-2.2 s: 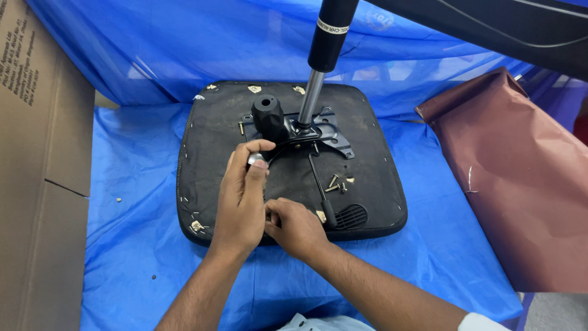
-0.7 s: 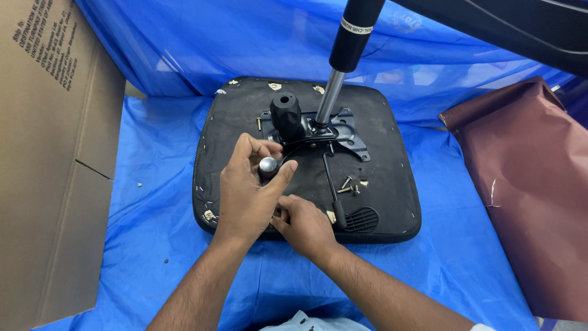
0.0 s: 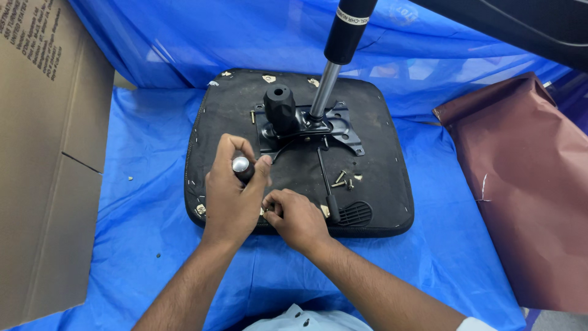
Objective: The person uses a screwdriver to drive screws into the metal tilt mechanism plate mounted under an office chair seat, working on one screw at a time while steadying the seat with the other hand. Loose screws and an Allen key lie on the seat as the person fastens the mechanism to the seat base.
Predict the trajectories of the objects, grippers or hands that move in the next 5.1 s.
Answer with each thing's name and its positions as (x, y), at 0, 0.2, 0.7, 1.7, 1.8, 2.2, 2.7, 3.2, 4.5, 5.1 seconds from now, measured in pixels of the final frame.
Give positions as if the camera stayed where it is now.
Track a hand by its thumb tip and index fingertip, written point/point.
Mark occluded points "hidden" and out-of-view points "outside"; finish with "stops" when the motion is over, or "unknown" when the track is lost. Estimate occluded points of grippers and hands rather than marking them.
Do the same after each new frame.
screwdriver with silver-capped dark handle: (246, 175) (265, 163) (259, 163) (300, 173) (290, 174) (269, 155) (261, 158) (265, 171) (264, 157) (262, 159)
left hand: (268, 156)/(252, 157) (272, 156)/(272, 140) (274, 155)/(273, 156) (316, 171)/(309, 161) (312, 168)/(297, 157) (280, 151)/(282, 135) (269, 150)/(275, 145) (268, 156)/(279, 151) (277, 150)/(275, 137) (281, 150)/(273, 147)

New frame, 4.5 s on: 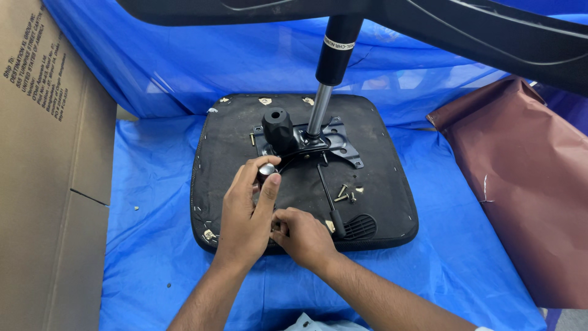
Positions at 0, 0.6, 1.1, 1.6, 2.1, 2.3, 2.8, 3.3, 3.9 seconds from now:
screwdriver with silver-capped dark handle: (267, 179) (265, 182) (265, 181) (273, 187) (270, 187) (277, 182) (286, 184) (281, 185) (279, 183)
left hand: (278, 175)/(276, 162) (282, 174)/(274, 171) (272, 177)/(277, 170) (274, 176)/(283, 166) (284, 181)/(282, 176) (286, 180)/(290, 170) (292, 187)/(298, 173) (284, 182)/(295, 171) (281, 178)/(292, 171)

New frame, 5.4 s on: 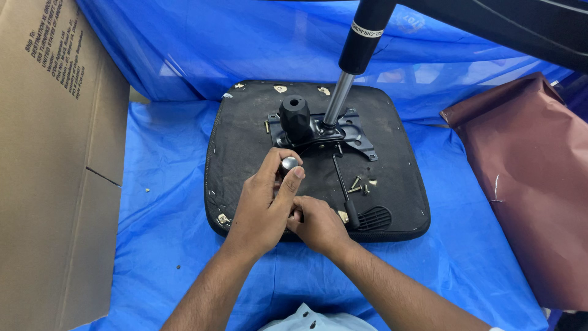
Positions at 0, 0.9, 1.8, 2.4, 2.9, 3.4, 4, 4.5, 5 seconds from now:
screwdriver with silver-capped dark handle: (288, 174) (290, 173) (280, 176) (287, 177) (298, 178) (303, 181) (299, 180) (304, 182) (298, 177)
left hand: (300, 167)/(300, 166) (294, 167)/(302, 160) (289, 167)/(289, 170) (296, 166)/(296, 169) (310, 173)/(307, 170) (313, 176)/(304, 169) (314, 173)/(304, 169) (317, 177)/(305, 161) (310, 165)/(303, 157)

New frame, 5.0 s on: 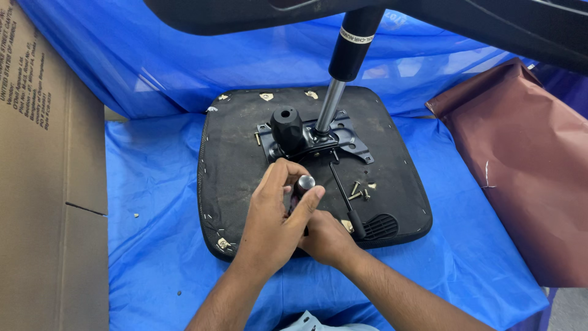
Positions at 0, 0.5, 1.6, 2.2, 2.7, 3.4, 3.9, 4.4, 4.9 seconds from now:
screwdriver with silver-capped dark handle: (300, 193) (295, 189) (301, 196) (301, 191) (278, 200) (296, 195) (303, 189) (298, 191) (293, 188)
left hand: (318, 186)/(308, 177) (310, 185)/(306, 176) (320, 186)/(309, 184) (316, 193)/(309, 180) (298, 187)/(272, 187) (241, 222)/(219, 200) stops
right hand: (293, 238)/(295, 231) (290, 235)/(299, 231) (291, 237)/(294, 230) (291, 237)/(296, 229) (280, 228)/(274, 186) (278, 191)/(287, 184) (288, 187)/(297, 167) (297, 185)/(299, 161) (294, 188)/(298, 154)

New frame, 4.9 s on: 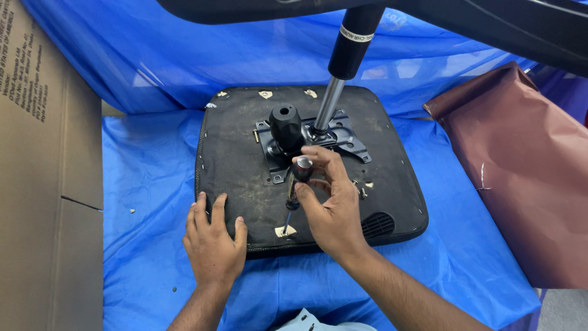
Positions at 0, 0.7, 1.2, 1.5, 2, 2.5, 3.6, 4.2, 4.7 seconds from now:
right hand: (297, 184)/(302, 150) (290, 182)/(299, 159) (308, 180)/(309, 160) (289, 183)/(300, 173) (285, 191)/(293, 168) (283, 189)/(300, 166) (288, 186)/(301, 165) (288, 185)/(299, 163) (284, 193)/(298, 170)

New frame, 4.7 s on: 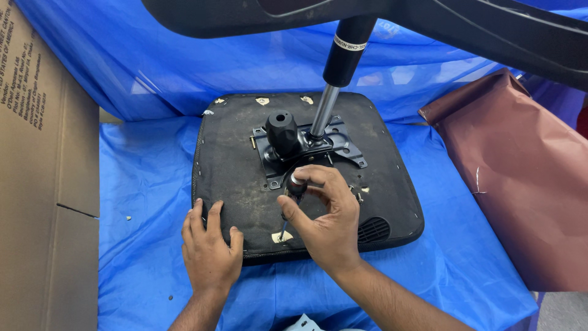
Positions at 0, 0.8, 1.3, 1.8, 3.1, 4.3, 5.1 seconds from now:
right hand: (281, 200)/(295, 177) (293, 196)/(308, 164) (295, 193)/(307, 167) (294, 193)/(302, 167) (289, 194)/(300, 176) (296, 199)/(298, 172) (291, 197)/(299, 172)

